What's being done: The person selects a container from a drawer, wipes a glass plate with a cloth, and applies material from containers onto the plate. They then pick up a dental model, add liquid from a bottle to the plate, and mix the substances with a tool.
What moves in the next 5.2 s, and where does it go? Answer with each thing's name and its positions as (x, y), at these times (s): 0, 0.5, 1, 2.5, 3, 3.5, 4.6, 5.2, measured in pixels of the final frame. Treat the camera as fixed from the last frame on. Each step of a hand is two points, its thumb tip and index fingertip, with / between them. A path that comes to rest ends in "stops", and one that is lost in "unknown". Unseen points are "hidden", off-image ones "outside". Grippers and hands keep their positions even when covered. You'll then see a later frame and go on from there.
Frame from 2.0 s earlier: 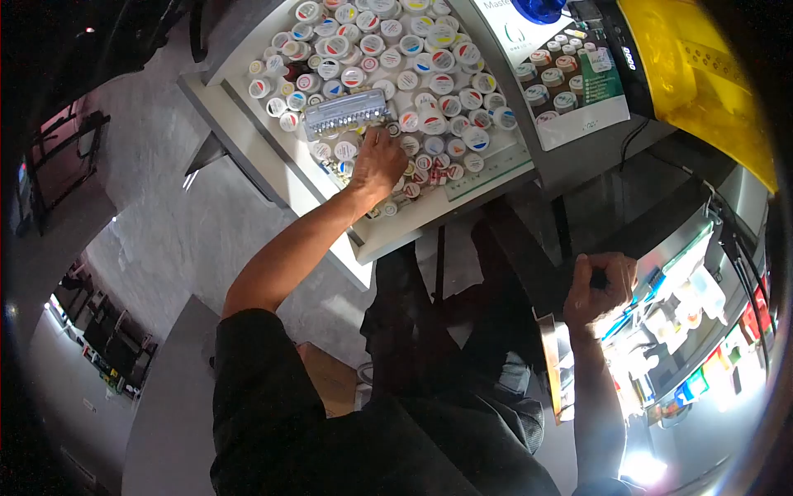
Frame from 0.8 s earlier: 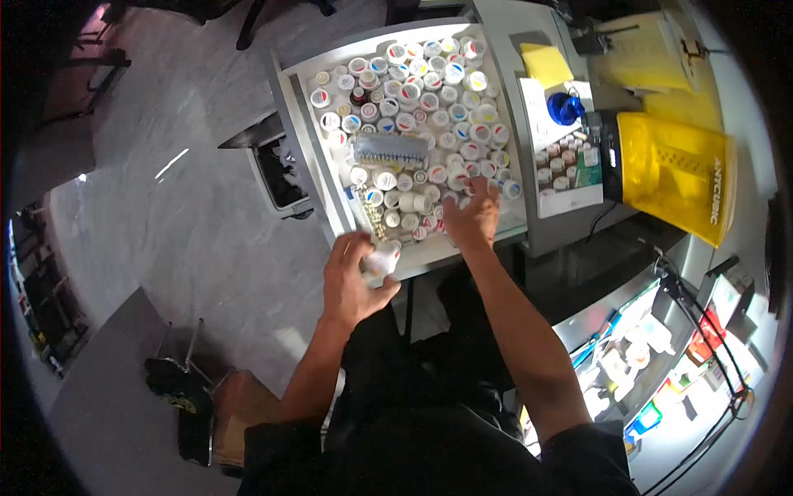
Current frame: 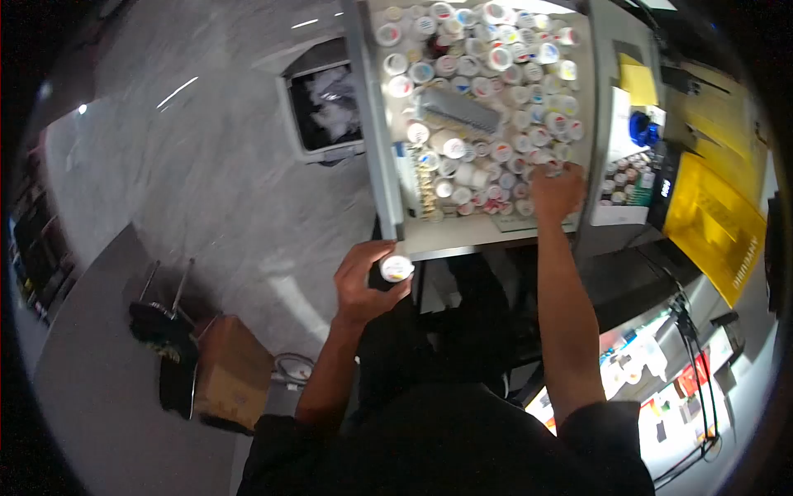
white jar with orange-marked lid: (396, 269) (401, 278) (426, 366) (528, 443) stops
grey drawer full of jars: (477, 124) (474, 132) (475, 147) hidden hidden hidden hidden hidden
left hand: (406, 274)/(391, 248) (411, 285)/(396, 262) (446, 374)/(432, 358) (526, 446)/(536, 452) (449, 400)/(439, 400) (453, 430)/(436, 439) (465, 426)/(453, 429) (398, 331)/(392, 320)
right hand: (540, 168)/(560, 166) (389, 268)/(404, 258) (407, 289)/(424, 280) (446, 384)/(452, 375) (433, 446)/(446, 436) (458, 357)/(458, 340) (469, 447)/(467, 430) (457, 396)/(456, 392)

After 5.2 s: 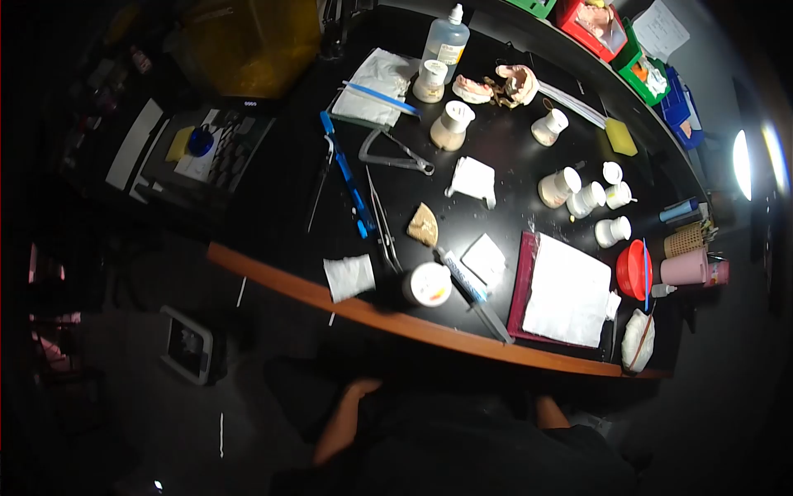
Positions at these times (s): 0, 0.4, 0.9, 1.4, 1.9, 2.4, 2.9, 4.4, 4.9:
left hand: (383, 381)/(379, 379) (370, 370)/(374, 369) (372, 311)/(368, 303) (330, 333)/(326, 323) (321, 355)/(316, 346) (565, 329)/(568, 320) (579, 231)/(571, 215) (572, 102)/(573, 102) (573, 88)/(568, 87)
right hand: (513, 368)/(518, 365) (517, 393)/(523, 395) (513, 376)/(520, 373) (482, 358)/(486, 343) (598, 420)/(599, 405) (663, 362)/(662, 359) (655, 347)/(654, 345) (656, 360)/(657, 358) (655, 358)/(655, 357)

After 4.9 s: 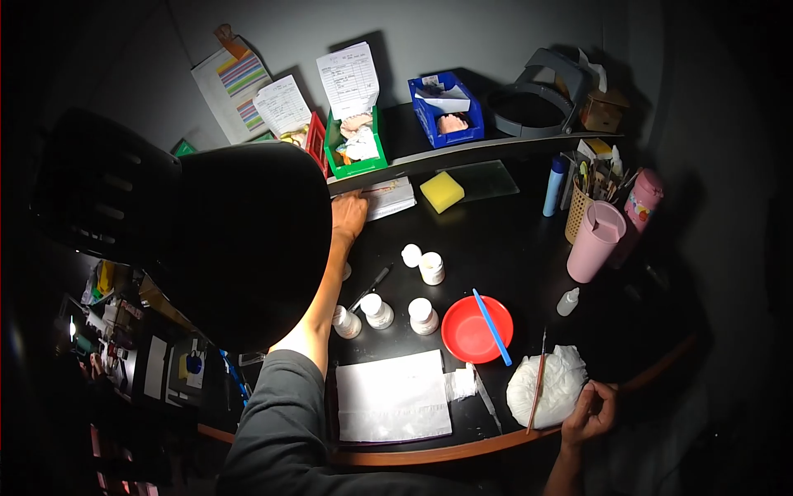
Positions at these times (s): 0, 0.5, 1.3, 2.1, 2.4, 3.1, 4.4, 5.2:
large white tissue sheet: (392, 397) (392, 397) (392, 397) (392, 397) (391, 395) (375, 375) (319, 397) (306, 415)
left hand: (361, 202)/(361, 203) (363, 203)/(363, 206) (330, 263)/(316, 233) (225, 419)/(225, 415) (226, 414)/(229, 411) (227, 415)/(230, 412) (204, 350)/(207, 353) (222, 338)/(220, 349)
right hand: (590, 388)/(591, 385) (590, 386)/(589, 387) (603, 385)/(599, 384) (381, 434)/(376, 426) (363, 437)/(364, 430) (368, 376)/(367, 371) (323, 394)/(312, 391) (289, 145)/(296, 137)

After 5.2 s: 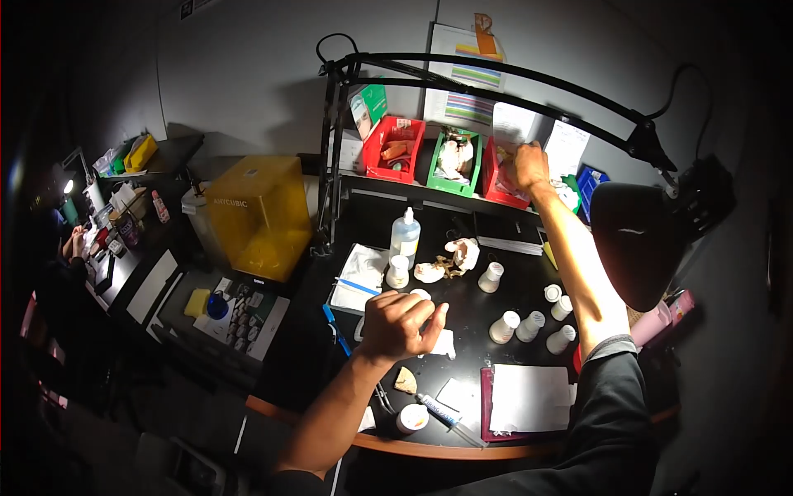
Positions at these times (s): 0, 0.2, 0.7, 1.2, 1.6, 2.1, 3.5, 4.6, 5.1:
yellow dental arch model: hidden hidden (509, 169) (487, 366) (488, 367) (459, 339) (423, 299) stops
white square firing tray with legs: (444, 343) (444, 343) (444, 343) hidden hidden hidden (434, 341) (536, 314) (536, 314)
flat white square pad: (456, 396) (456, 396) (456, 396) (456, 396) (456, 396) (456, 396) (456, 396) (456, 396) (448, 369)
left hand: (442, 305)/(426, 317) (439, 303)/(425, 316) (442, 306)/(430, 317) (492, 391)/(504, 345) (477, 373)/(489, 357) (453, 344)/(463, 334) (417, 307)/(424, 290) stops
right hand: (513, 161)/(514, 157) (512, 153)/(512, 149) (532, 184)/(529, 177) (510, 374)/(512, 366) (503, 373)/(510, 354) (521, 385)/(523, 376) (445, 356)/(441, 345) (484, 382)/(478, 373) (423, 383)/(423, 363)

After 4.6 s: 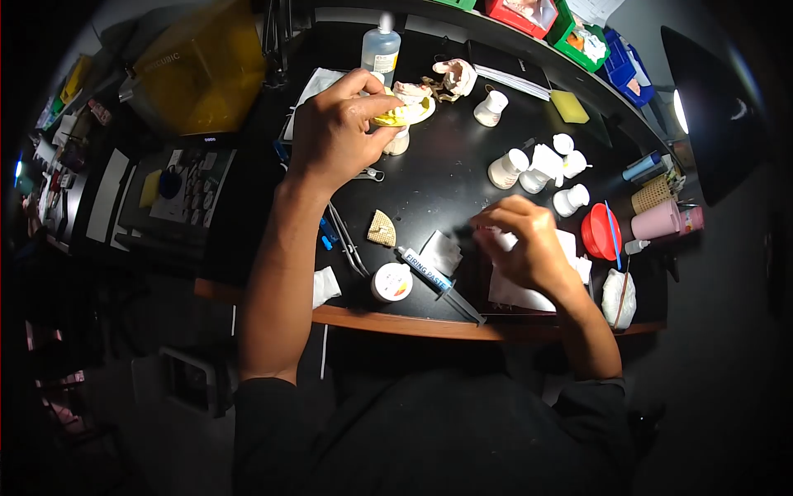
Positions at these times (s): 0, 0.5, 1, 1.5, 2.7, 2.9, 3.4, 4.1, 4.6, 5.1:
yellow dental arch model: (404, 113) (399, 111) (406, 112) (410, 116) (399, 111) (403, 114) (406, 125) (440, 241) (414, 251) (415, 255)
flat white square pad: (441, 253) (434, 216) (426, 181) (441, 202) stops
firing paste syringe: (440, 284) (440, 284) (440, 284) (440, 284) (428, 277) (467, 238) (468, 170) (461, 172) stops
left hand: (394, 126)/(402, 102) (390, 127)/(396, 102) (395, 129)/(401, 106) (398, 132)/(404, 112) (396, 126)/(400, 101) (399, 127)/(405, 103) (404, 140)/(407, 116) (433, 276)/(441, 237) (403, 270)/(426, 248) (410, 283)/(430, 258)
right hand: (486, 238)/(479, 224) (405, 235)/(404, 206) (428, 178)/(422, 160) (435, 272)/(423, 241) (435, 293)/(447, 278) (464, 242)/(475, 236) (478, 166)/(480, 160) (580, 405)/(588, 374) (630, 313)/(630, 313) (567, 305)/(569, 297)

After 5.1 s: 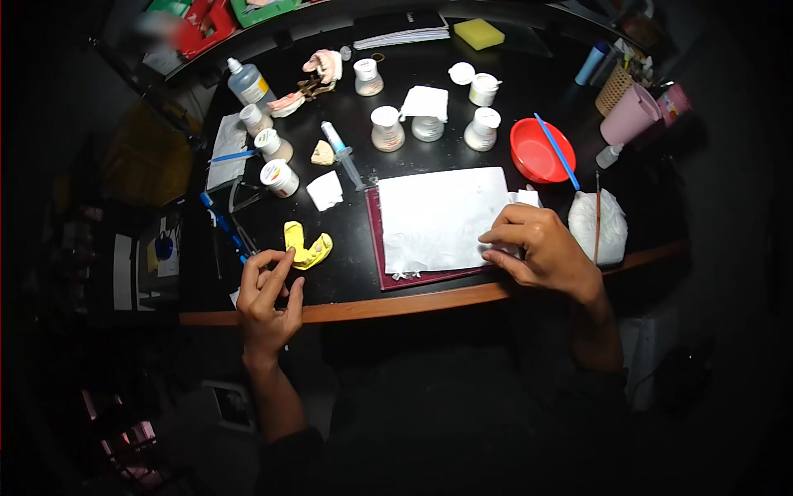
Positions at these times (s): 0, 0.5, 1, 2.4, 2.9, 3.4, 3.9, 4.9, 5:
large white tissue sheet: (444, 219) (444, 219) (444, 219) (456, 219) (462, 217) (452, 178) (448, 155) (423, 144) (422, 144)
small folded white tissue: hidden (240, 297) (257, 291) (255, 290) (256, 290) (257, 289) (254, 291) (247, 294) (247, 294)
left hand: (296, 276)/(296, 250) (238, 302)/(228, 290) (256, 297)/(250, 286) (254, 296)/(248, 289) (253, 295)/(248, 289) (252, 296)/(248, 293) (297, 273)/(289, 263) (320, 261)/(314, 253) (322, 260)/(315, 252)
right hand: (492, 255)/(490, 245) (465, 258)/(457, 243) (453, 264)/(450, 255) (511, 228)/(520, 217) (515, 197)/(517, 186) (508, 118)/(509, 118) (491, 120)/(497, 120) (474, 138)/(481, 139) (474, 139)/(481, 140)

